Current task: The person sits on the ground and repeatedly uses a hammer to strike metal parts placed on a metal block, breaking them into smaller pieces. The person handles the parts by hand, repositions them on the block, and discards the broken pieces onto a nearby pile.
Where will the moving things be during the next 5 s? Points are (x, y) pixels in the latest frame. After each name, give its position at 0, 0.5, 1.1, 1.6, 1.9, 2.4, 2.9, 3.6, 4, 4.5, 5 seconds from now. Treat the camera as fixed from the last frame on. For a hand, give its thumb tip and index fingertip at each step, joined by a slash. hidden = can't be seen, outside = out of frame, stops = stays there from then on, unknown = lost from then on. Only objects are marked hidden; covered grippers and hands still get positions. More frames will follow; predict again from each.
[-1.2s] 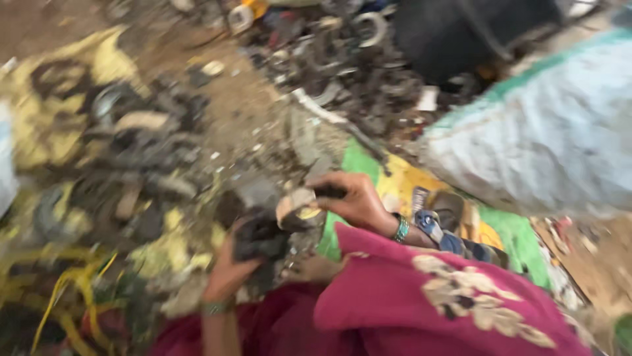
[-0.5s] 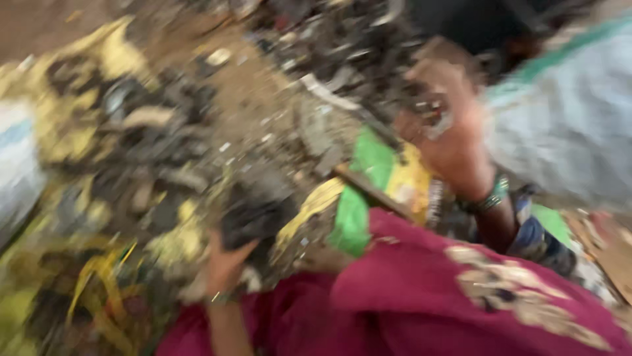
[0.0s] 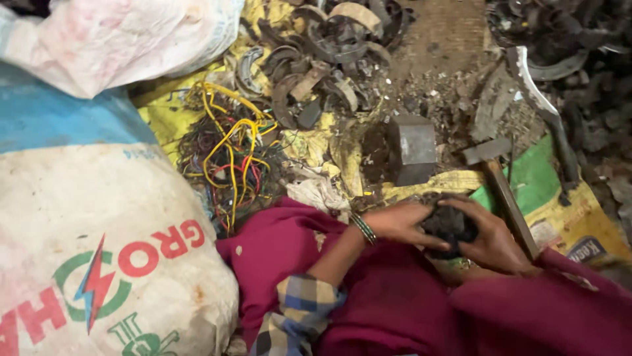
black rag: (449, 227) (442, 255) (444, 250) (448, 244) (448, 243) (451, 230) (462, 222) (491, 198) (440, 193) (408, 181) (374, 155)
dark curved brake shoe: (281, 102) (281, 102) (292, 94) (313, 87) (359, 118) (465, 208) (464, 206) (501, 179) (459, 157) (434, 172) (391, 148)
left hand: (441, 245)/(442, 225) (286, 108)/(270, 88) (292, 105)/(279, 91) (298, 93)/(298, 83) (359, 133)/(356, 120) (440, 226)/(496, 221) (458, 222)/(502, 227) (491, 255)/(475, 203) (461, 221)/(444, 173) (421, 201)/(411, 166) (378, 172)/(367, 140)
right hand: (450, 240)/(444, 199) (448, 267)/(431, 225) (454, 265)/(434, 218) (453, 261)/(439, 215) (452, 254)/(443, 212) (437, 240)/(455, 189) (445, 228)/(447, 199) (463, 184)/(487, 180) (440, 223)/(468, 183) (429, 230)/(437, 191) (428, 262)/(411, 235)

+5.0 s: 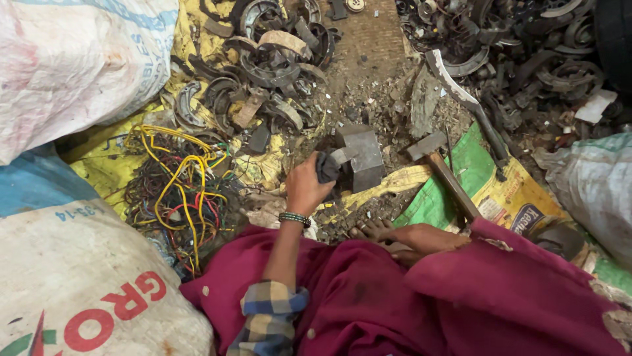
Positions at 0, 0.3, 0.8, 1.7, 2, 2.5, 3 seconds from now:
black rag: (327, 166) (325, 170) (325, 168) (334, 165) (336, 161) (341, 155) (343, 154)
wooden-handled hammer: (446, 178) (446, 178) (442, 175) (427, 160) (390, 164) (556, 121) (414, 133)
dark curved brake shoe: (341, 157) (335, 159) (336, 158) (342, 156) (346, 152) (351, 146) (353, 144)
left hand: (334, 182)/(318, 154) (334, 178)/(316, 156) (332, 179)/(314, 153) (337, 178)/(321, 151) (338, 175)/(324, 150) (343, 169)/(330, 148) (341, 171)/(329, 143)
right hand: (396, 258)/(376, 236) (396, 251)/(379, 229) (442, 199)/(452, 175) (423, 184)/(437, 162) (400, 189)/(411, 156) (499, 153)/(527, 124) (421, 160)/(434, 135)

